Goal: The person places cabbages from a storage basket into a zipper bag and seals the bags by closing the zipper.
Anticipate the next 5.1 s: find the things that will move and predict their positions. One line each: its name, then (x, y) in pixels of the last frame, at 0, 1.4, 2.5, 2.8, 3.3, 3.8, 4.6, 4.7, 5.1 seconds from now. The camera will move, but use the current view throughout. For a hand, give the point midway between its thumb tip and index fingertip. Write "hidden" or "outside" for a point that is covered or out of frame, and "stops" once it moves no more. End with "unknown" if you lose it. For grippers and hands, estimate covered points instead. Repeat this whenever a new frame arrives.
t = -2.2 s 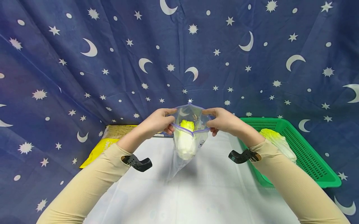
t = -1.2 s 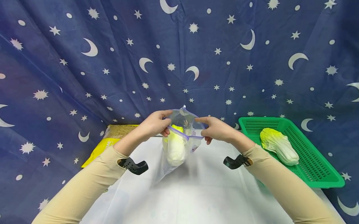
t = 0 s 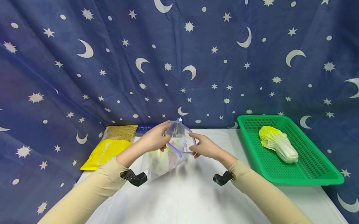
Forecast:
clear zipper bag with purple seal: (170, 148) (172, 155) stops
left hand: (170, 131) (173, 139) stops
right hand: (189, 141) (261, 126) unknown

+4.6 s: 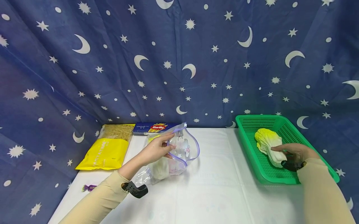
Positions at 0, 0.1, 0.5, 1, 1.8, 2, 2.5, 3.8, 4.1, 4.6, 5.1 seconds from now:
napa cabbage: (271, 147) (271, 146) (270, 140) (266, 124) (239, 124) (233, 126) (220, 132) (197, 146) (197, 147) (197, 150) (193, 152)
right hand: (279, 146) (279, 146) (277, 142) (274, 124) (245, 124) (239, 126) (226, 132) (202, 148) (203, 149) (200, 153) (194, 154)

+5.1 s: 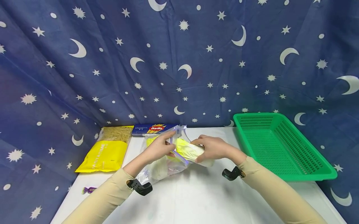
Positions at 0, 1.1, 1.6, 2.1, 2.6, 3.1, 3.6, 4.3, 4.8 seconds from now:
clear zipper bag with purple seal: (168, 159) (167, 159) (168, 159) (168, 158) (170, 156) (172, 156) (174, 156) stops
napa cabbage: (158, 162) (158, 162) (158, 162) (158, 162) (158, 162) (165, 156) stops
napa cabbage: (190, 151) (186, 146) (187, 145) (189, 145) (188, 143) (187, 144) (187, 144) (186, 147) (185, 148)
right hand: (192, 153) (190, 146) (191, 144) (193, 143) (194, 142) (192, 143) (192, 143) (191, 147) (201, 139)

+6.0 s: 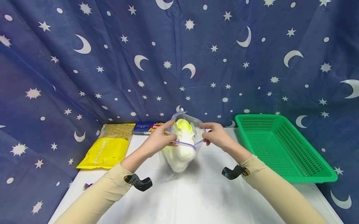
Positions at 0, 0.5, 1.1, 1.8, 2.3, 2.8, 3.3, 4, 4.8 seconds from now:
clear zipper bag with purple seal: (182, 144) (186, 141) (192, 139) (197, 136) (198, 137) (200, 138) (198, 141) stops
napa cabbage: (184, 141) (187, 138) (191, 137) (195, 134) (196, 136) (197, 138) (196, 143) (198, 146) (198, 147)
left hand: (175, 128) (176, 125) (176, 120) (180, 115) (183, 114) (182, 114) (183, 119) (182, 117) (183, 121)
right hand: (200, 131) (202, 125) (205, 118) (209, 113) (210, 114) (211, 113) (209, 117) (206, 116) (213, 134)

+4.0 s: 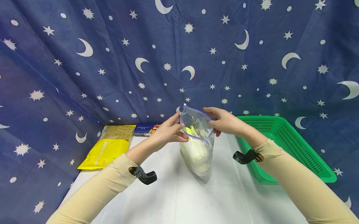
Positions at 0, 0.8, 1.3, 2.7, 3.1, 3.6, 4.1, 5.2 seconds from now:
left hand: (182, 118) (183, 122) (180, 112) (178, 115) (173, 117) (170, 118) stops
right hand: (205, 117) (211, 135) (210, 142) (223, 131) (228, 123) (232, 118) (231, 116) (206, 107)

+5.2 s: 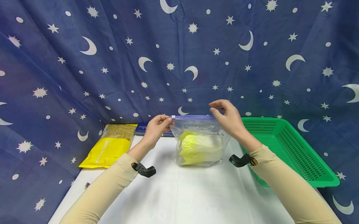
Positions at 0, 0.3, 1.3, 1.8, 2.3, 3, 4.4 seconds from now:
right hand: (210, 107) (184, 114) (173, 119) (180, 120) (179, 119) (181, 121) (191, 122)

